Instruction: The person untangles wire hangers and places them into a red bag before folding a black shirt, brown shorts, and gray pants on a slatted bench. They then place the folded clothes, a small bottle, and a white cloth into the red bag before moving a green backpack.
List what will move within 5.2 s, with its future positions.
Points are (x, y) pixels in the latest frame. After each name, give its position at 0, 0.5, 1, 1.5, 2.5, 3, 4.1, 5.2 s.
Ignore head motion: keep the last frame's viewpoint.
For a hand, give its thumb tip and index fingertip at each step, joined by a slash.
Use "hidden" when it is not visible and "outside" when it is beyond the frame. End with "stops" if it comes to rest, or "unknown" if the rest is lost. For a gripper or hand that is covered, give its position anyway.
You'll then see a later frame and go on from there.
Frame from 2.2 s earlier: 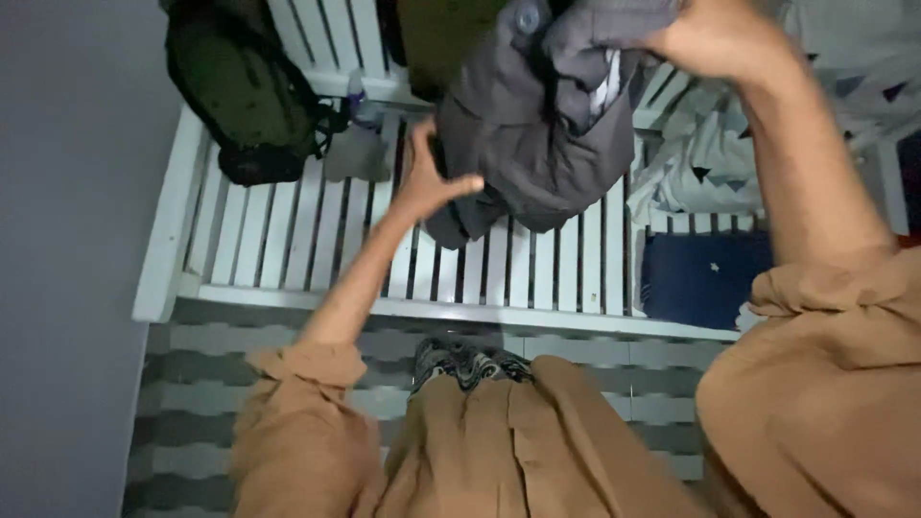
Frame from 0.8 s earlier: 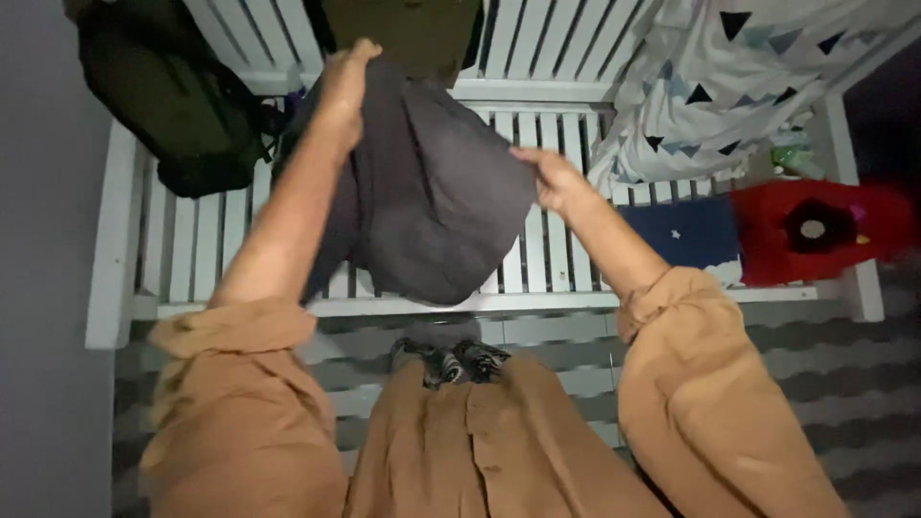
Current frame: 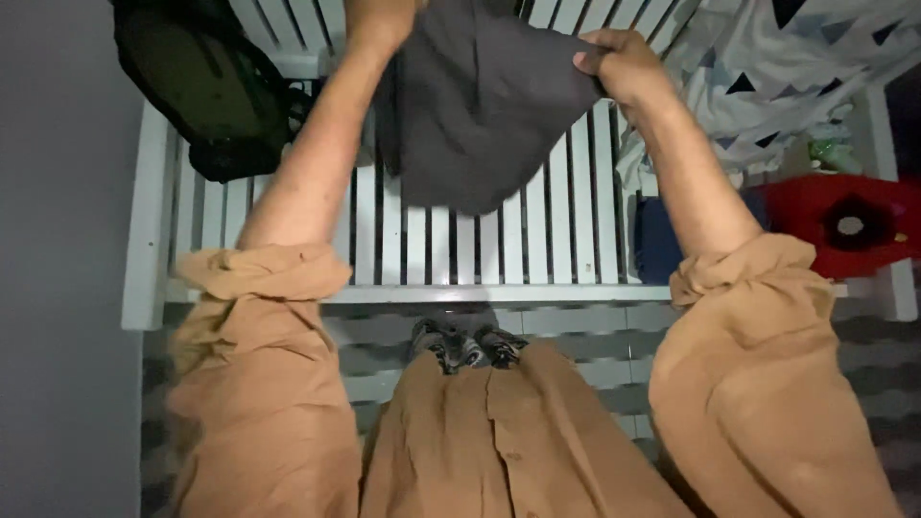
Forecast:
gray pants: (475, 101) (443, 158) (503, 173) (490, 143) outside (483, 3) (408, 104) (408, 104)
small clear bottle with purple top: (329, 93) (329, 93) (329, 93) (329, 93) (329, 93) (329, 93) (419, 179) (734, 302)
small white cloth: (331, 147) (331, 147) (331, 147) (331, 147) (331, 147) (331, 147) (345, 198) (531, 268)
left hand: (427, 11)/outside (459, 51)/outside (464, 141)/(467, 100) (454, 112)/(466, 78) outside (281, 136)/(280, 109) (355, 216)/(330, 164) (497, 271)/(466, 247)
right hand: (575, 56)/(574, 40) (499, 134)/(500, 130) (498, 144)/(500, 133) (566, 137)/(570, 107) outside outside (476, 212)/(473, 202) (721, 317)/(728, 304)

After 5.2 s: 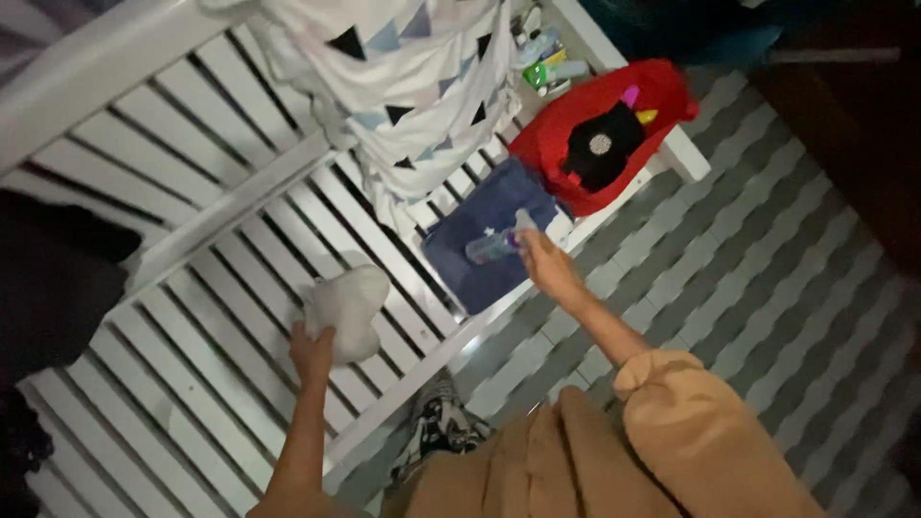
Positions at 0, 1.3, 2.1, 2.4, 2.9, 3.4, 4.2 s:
small white cloth: (347, 311) (585, 103) (619, 5) (619, 5) (619, 5) hidden hidden
left hand: (335, 326)/(298, 321) (536, 150)/(510, 128) (556, 117)/(549, 102) (550, 159)/(542, 154) (436, 315)/(428, 310) (223, 470)/(217, 465) outside
right hand: (521, 251)/(520, 237) (576, 165)/(584, 99) (590, 106)/(587, 79) (594, 126)/(596, 121) (494, 208)/(485, 205) (280, 325)/(276, 321) outside

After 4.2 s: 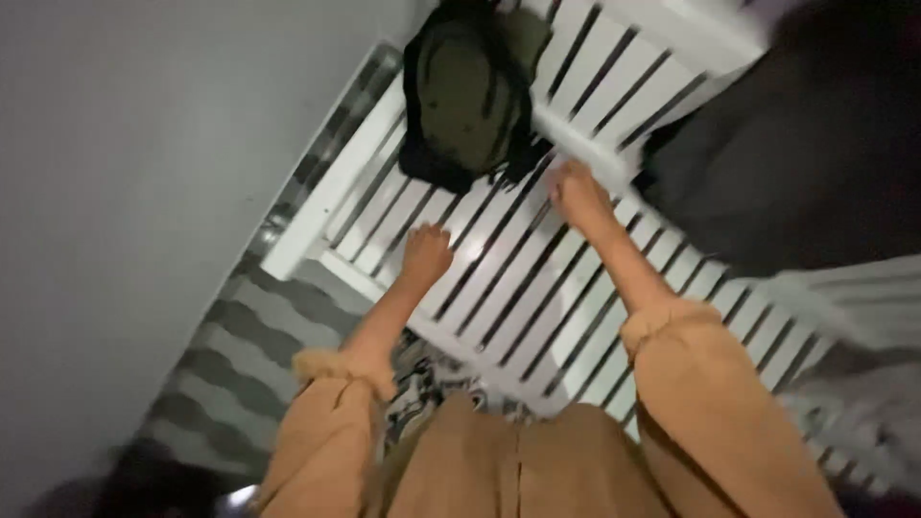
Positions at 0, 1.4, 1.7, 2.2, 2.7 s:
green backpack: (468, 94) (493, 103) (497, 100) (478, 124) (503, 81)
left hand: (444, 247)/(444, 242) (405, 170)/(412, 147) (394, 200)/(409, 155) (424, 177)/(437, 167) (440, 148)/(445, 133)
right hand: (555, 190)/(554, 185) (431, 180)/(423, 150) (438, 203)/(440, 185) (479, 194)/(488, 170) (545, 125)/(556, 91)

